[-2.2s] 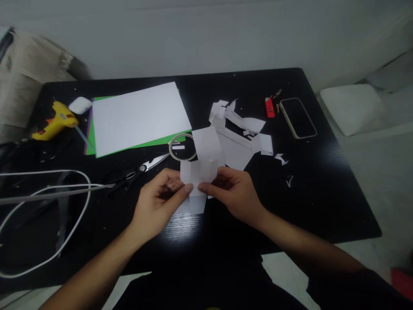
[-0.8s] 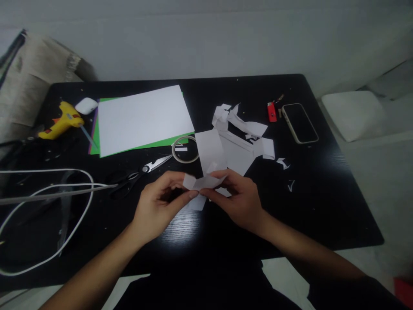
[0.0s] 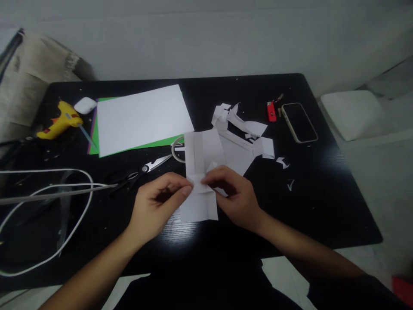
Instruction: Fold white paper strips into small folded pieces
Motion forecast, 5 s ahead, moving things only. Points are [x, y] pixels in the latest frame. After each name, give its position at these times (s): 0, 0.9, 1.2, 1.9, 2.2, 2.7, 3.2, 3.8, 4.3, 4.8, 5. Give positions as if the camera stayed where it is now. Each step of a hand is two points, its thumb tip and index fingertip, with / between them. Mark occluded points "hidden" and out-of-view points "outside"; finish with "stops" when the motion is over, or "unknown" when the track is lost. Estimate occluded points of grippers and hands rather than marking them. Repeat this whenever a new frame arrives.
creased white paper strip: [197, 181] [202, 179] [200, 180] [200, 179] [201, 179] [201, 179] [201, 179] [198, 177] [196, 181] [193, 196] [195, 198]
left hand: [189, 187]/[190, 189] [197, 183]/[195, 183] [199, 187]/[198, 193] [195, 185]/[194, 192] [194, 184]/[193, 192] [187, 177]/[186, 186] [189, 181]/[190, 187] [190, 180]/[189, 188] [194, 180]/[189, 174] [191, 188]/[195, 177] [196, 189]/[194, 187]
right hand: [209, 188]/[204, 185] [201, 186]/[207, 183] [198, 191]/[205, 186] [196, 196]/[202, 189] [195, 198]/[202, 191] [197, 192]/[202, 188] [196, 190]/[202, 193] [193, 194]/[198, 194] [211, 188]/[203, 182] [195, 196]/[198, 195] [196, 198]/[201, 187]

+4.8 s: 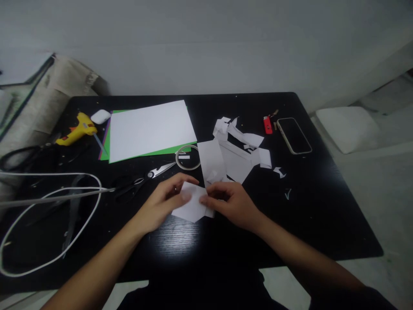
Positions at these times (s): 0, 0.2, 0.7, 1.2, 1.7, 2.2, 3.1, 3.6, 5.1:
creased white paper strip: [195, 201] [196, 203] [199, 209] [200, 199] [200, 191] [198, 183] [187, 187] [187, 190] [204, 199]
left hand: [194, 193]/[198, 184] [198, 194]/[196, 192] [188, 195]/[196, 198] [197, 204]/[198, 190] [193, 190]/[197, 190] [187, 186]/[189, 181] [183, 180]/[187, 171] [178, 184]/[183, 168] [192, 192]/[193, 187]
right hand: [197, 201]/[200, 200] [198, 203]/[202, 193] [205, 198]/[200, 199] [201, 204]/[197, 187] [205, 195]/[202, 184] [210, 187]/[211, 186] [206, 198]/[196, 202] [197, 209]/[198, 206] [205, 184]/[204, 187]

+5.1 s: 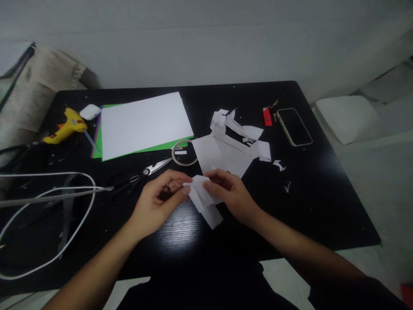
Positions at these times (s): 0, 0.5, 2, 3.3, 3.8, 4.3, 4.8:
creased white paper strip: [202, 195] [204, 204] [209, 209] [207, 220] [202, 200] [205, 198] [198, 201]
left hand: [189, 189]/[190, 183] [198, 192]/[199, 183] [195, 192]/[194, 190] [193, 184]/[194, 187] [191, 184]/[191, 186] [194, 190]/[194, 187] [192, 191]/[195, 186]
right hand: [203, 180]/[201, 183] [198, 190]/[199, 186] [196, 195]/[201, 189] [209, 213]/[191, 195] [200, 192]/[195, 187] [201, 188]/[198, 183] [200, 190]/[200, 186]

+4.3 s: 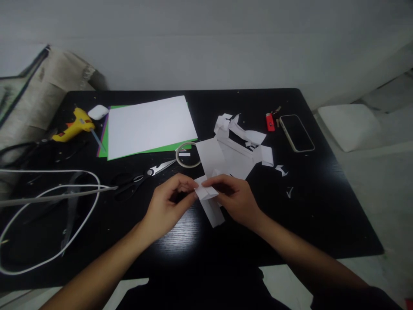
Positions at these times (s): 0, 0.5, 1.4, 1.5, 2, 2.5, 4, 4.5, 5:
creased white paper strip: [208, 201] [201, 203] [201, 195] [201, 198] [206, 202] [204, 201] [205, 185] stops
left hand: [197, 192]/[197, 188] [195, 193]/[199, 188] [198, 186]/[192, 177] [196, 183]/[191, 181] [194, 188]/[195, 177] [195, 195]/[191, 191] [202, 198]/[200, 189] [193, 192]/[199, 189] [198, 196]/[200, 188]
right hand: [205, 191]/[202, 185] [203, 192]/[203, 188] [197, 202]/[204, 180] [198, 201]/[203, 188] [199, 197]/[197, 190] [206, 209]/[194, 199] [205, 187]/[209, 183] [204, 193]/[207, 191] [205, 194]/[203, 186]

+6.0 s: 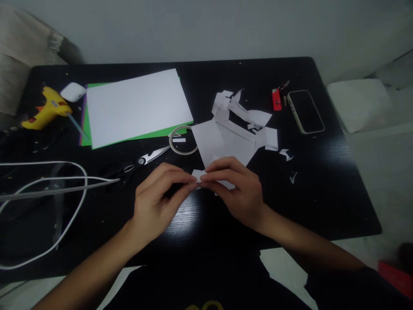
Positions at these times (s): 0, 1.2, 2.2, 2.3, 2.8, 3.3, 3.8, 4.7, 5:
creased white paper strip: [198, 177] [190, 183] [186, 182] [186, 183] [196, 176] [193, 176] [196, 174] [200, 178] [200, 180]
right hand: [203, 182]/[198, 181] [200, 176]/[201, 175] [197, 184]/[202, 177] [197, 184]/[202, 178] [197, 189]/[199, 180] [202, 182]/[207, 160] [204, 181]/[202, 165] [202, 189]/[194, 175] [201, 190]/[194, 171]

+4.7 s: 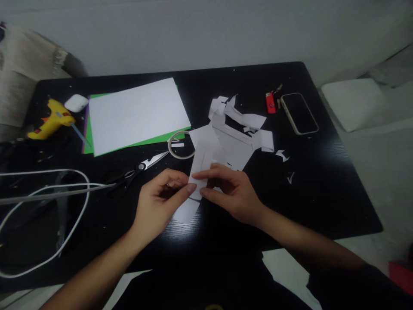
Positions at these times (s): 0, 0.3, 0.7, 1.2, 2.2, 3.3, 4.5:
creased white paper strip: [198, 182] [198, 183] [196, 185] [196, 184] [197, 181] [196, 180] [202, 200]
right hand: [200, 192]/[191, 179] [199, 193]/[191, 174] [197, 195]/[190, 174] [197, 197]/[190, 174] [198, 192]/[193, 168] [197, 186]/[198, 177] [192, 194]/[195, 190]

